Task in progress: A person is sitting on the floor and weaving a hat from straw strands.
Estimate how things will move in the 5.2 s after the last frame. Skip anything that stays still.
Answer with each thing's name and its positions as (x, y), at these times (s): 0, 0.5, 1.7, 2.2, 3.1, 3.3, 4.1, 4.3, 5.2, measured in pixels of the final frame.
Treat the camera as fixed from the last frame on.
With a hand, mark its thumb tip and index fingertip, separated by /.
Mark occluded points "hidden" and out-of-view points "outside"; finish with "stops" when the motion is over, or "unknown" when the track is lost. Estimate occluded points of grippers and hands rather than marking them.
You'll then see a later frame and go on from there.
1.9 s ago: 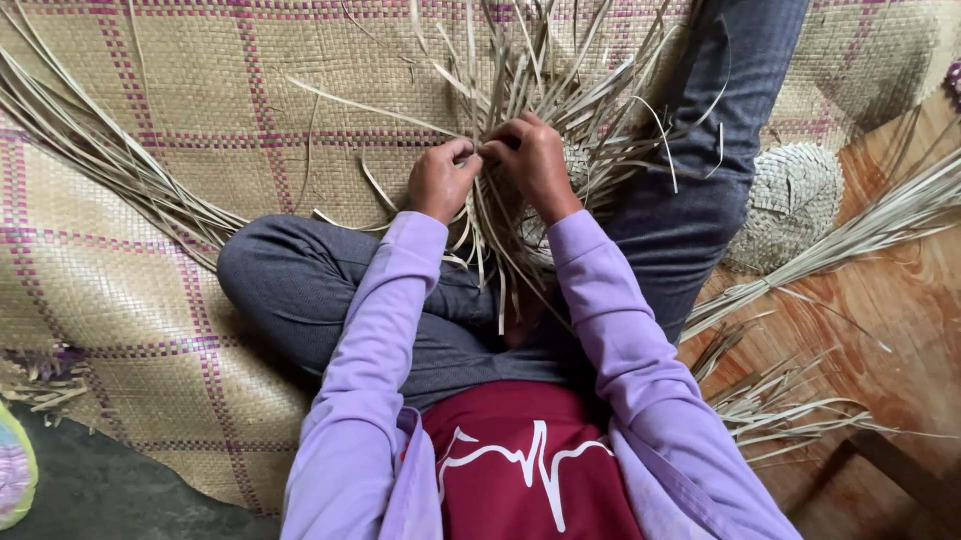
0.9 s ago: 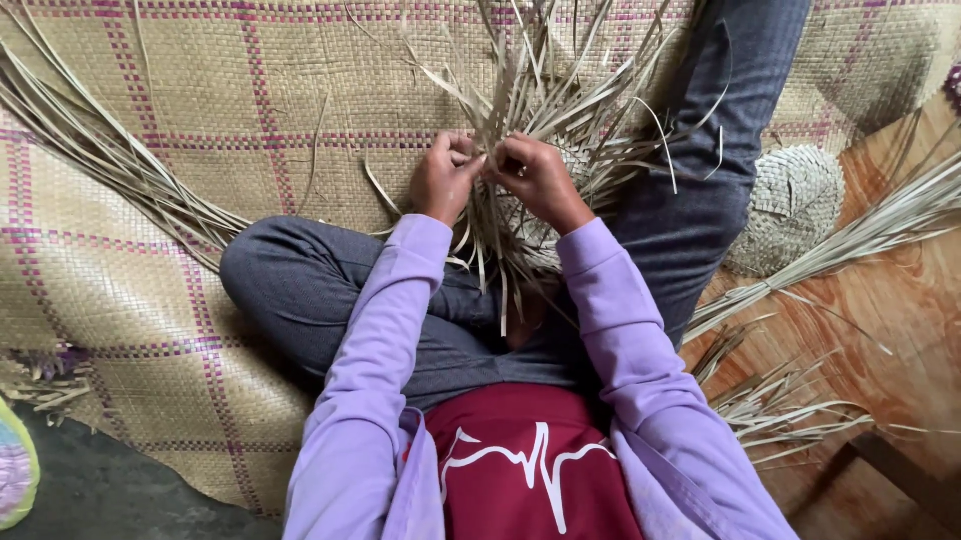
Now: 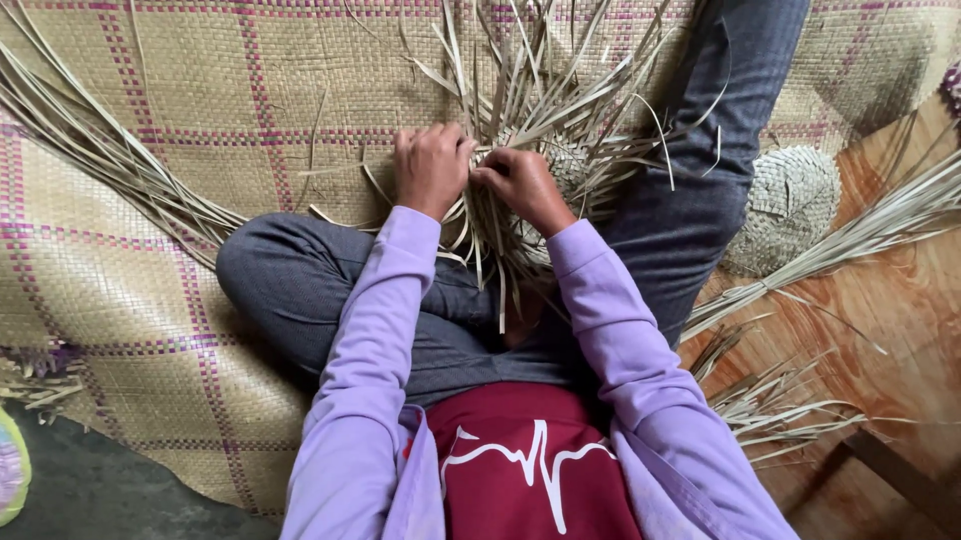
left hand: (472, 145)/(457, 144) (467, 160)/(462, 162) (459, 156)/(459, 163) (464, 159)/(464, 153) (474, 160)/(479, 150) (473, 159)/(483, 153) (480, 154)/(480, 155) (481, 157)/(480, 155) (483, 162)/(476, 165)
right hand: (473, 175)/(479, 168) (474, 177)/(480, 184) (588, 108)/(598, 116) (483, 160)/(482, 147) (486, 142)/(496, 134) (484, 148)/(498, 140) (494, 175)/(497, 169) (496, 147)/(493, 149) (488, 174)/(489, 147)

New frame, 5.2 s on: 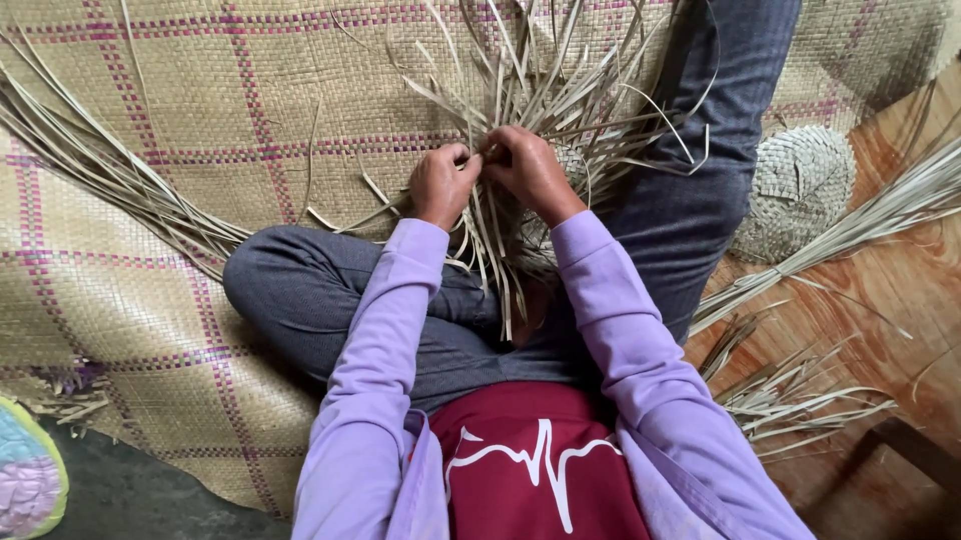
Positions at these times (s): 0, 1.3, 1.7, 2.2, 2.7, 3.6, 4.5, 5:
left hand: (478, 161)/(472, 165) (468, 150)/(465, 148) (460, 154)/(465, 150) (458, 154)/(461, 157) (464, 156)/(468, 151) (465, 152)/(472, 146) (467, 152)/(467, 152) (476, 156)/(476, 153)
right hand: (483, 172)/(483, 146) (472, 171)/(480, 171) (479, 153)/(481, 149) (552, 111)/(560, 118) (478, 163)/(474, 135) (478, 172)/(476, 154) (476, 156)/(482, 147) (479, 138)/(484, 130)

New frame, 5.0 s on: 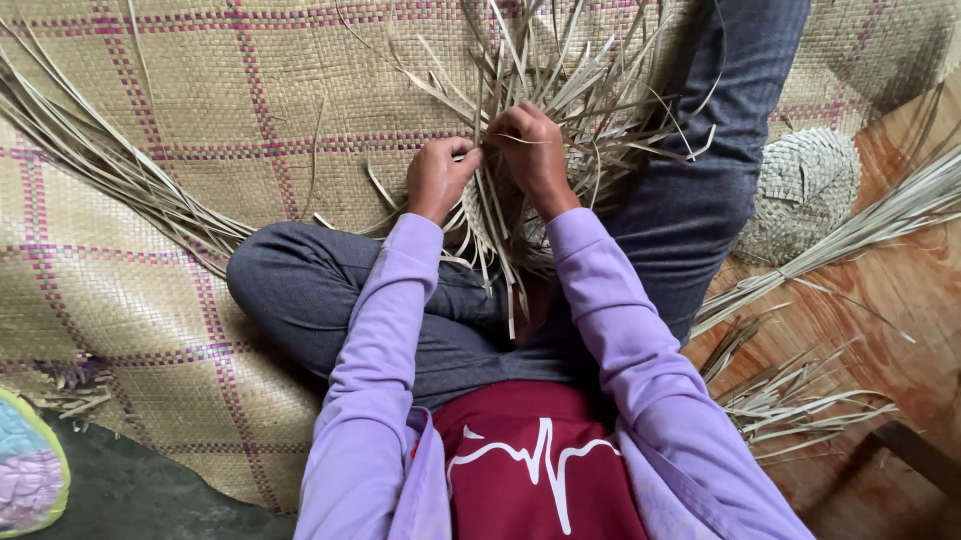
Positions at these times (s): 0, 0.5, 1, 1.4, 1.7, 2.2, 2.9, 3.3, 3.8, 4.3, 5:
partly woven straw hat with loose strands: (535, 187) (536, 187) (538, 188) (536, 188) (537, 190) (534, 191) (532, 187) (531, 189) (533, 191) (534, 189) (501, 180)
left hand: (480, 156)/(480, 153) (481, 149)/(477, 153) (485, 148)/(479, 155) (481, 152)/(475, 165) (441, 166)/(444, 164) (427, 167)/(412, 139) (447, 170)/(440, 173) (444, 153)/(446, 155) (452, 159)/(453, 163) (455, 160)/(456, 162) (441, 156)/(431, 153)
right hand: (483, 139)/(489, 131) (487, 131)/(494, 126) (489, 177)/(490, 182) (483, 185)/(480, 175) (488, 176)/(472, 173) (473, 179)/(469, 170) (473, 163)/(474, 169) (472, 169)/(470, 167) (472, 163)/(477, 162) stops

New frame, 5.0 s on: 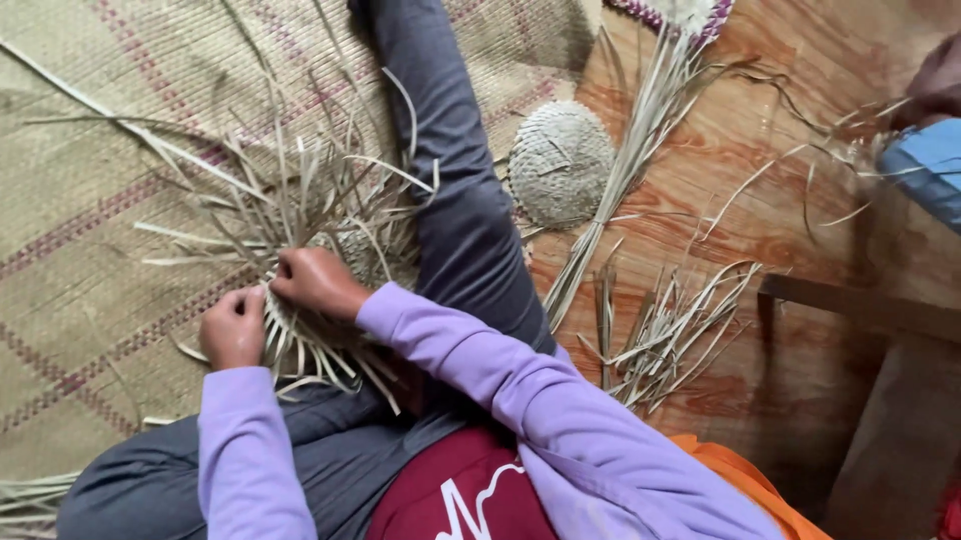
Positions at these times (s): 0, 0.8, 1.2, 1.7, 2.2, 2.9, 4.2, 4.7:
partly woven straw hat with loose strands: (324, 282) (326, 286) (355, 274) (357, 274) (356, 272) (364, 273) (360, 270) (366, 265)
left hand: (260, 292)/(253, 294) (260, 295)/(255, 296) (276, 297)/(276, 289) (271, 297)/(276, 291) (258, 313)/(254, 312) (282, 304)/(274, 310) (270, 286)/(288, 284) (285, 286)/(291, 285)
right hand: (274, 284)/(288, 281) (276, 285)/(288, 283) (284, 285)/(298, 277) (291, 276)/(302, 268) (294, 268)/(295, 273) (323, 285)/(321, 284) (296, 273)/(319, 265) (298, 275)/(325, 267)

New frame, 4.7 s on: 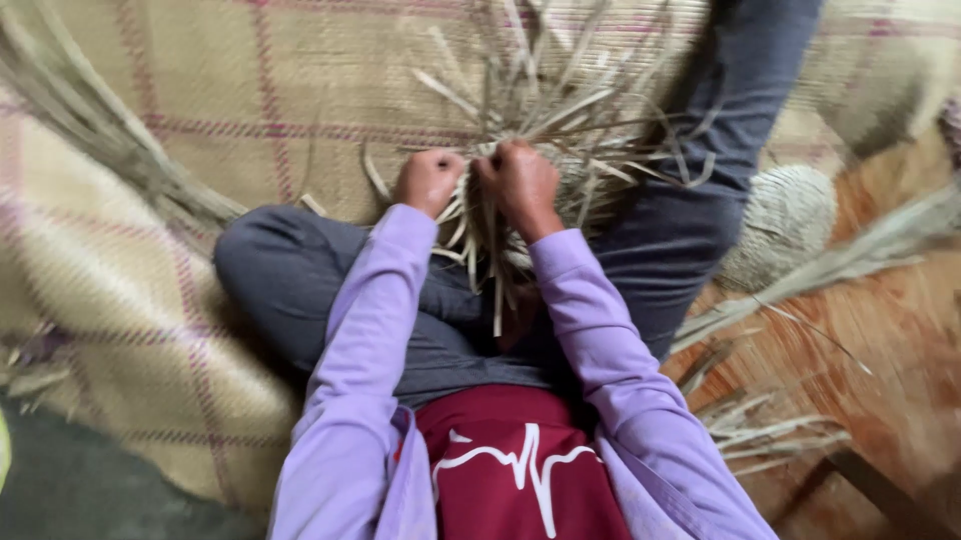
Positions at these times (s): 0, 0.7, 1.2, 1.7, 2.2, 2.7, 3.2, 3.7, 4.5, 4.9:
partly woven straw hat with loose strands: (535, 193) (495, 180) (495, 191) (534, 194) (543, 203) stops
left hand: (459, 164)/(459, 166) (432, 146)/(421, 150) (428, 161)/(425, 153) (417, 131)/(426, 130) (466, 146)/(465, 148) (495, 167)/(491, 162) (498, 166)/(496, 161) (488, 168)/(490, 164) (481, 159)/(467, 159) (492, 139)/(487, 125)
right hand: (477, 162)/(501, 171) (463, 147)/(481, 144) (462, 157)/(475, 169) (481, 169)/(502, 171) (488, 195)/(490, 188) (508, 169)/(504, 145) (497, 177)/(503, 151) (494, 174)/(501, 162) (519, 153)/(522, 143) (484, 181)/(488, 169)

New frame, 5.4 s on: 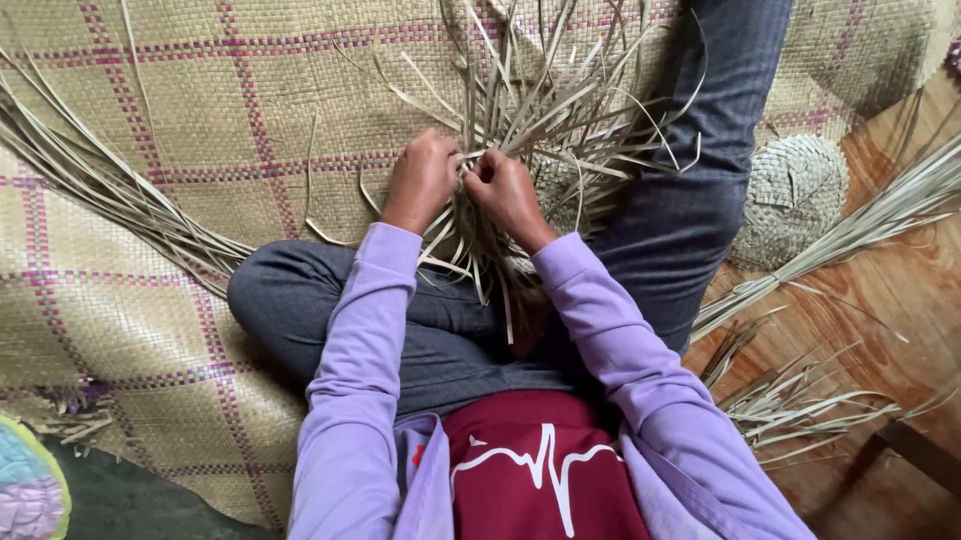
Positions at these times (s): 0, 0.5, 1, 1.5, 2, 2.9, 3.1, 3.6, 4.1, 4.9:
left hand: (458, 159)/(458, 159) (458, 161)/(461, 159) (455, 157)/(462, 155) (465, 164)/(466, 160) (465, 173)/(468, 157) (465, 163)/(472, 157) (466, 164)/(473, 157) (472, 161)/(480, 157) (477, 159)/(480, 154) (486, 162)/(482, 164)
right hand: (464, 178)/(472, 178) (478, 156)/(487, 154) (464, 145)/(467, 150) (464, 145)/(473, 138) (465, 133)/(466, 124) (476, 161)/(486, 154) (475, 157)/(488, 148) (486, 165)/(486, 171) (491, 158)/(497, 157) (496, 167)/(504, 160)

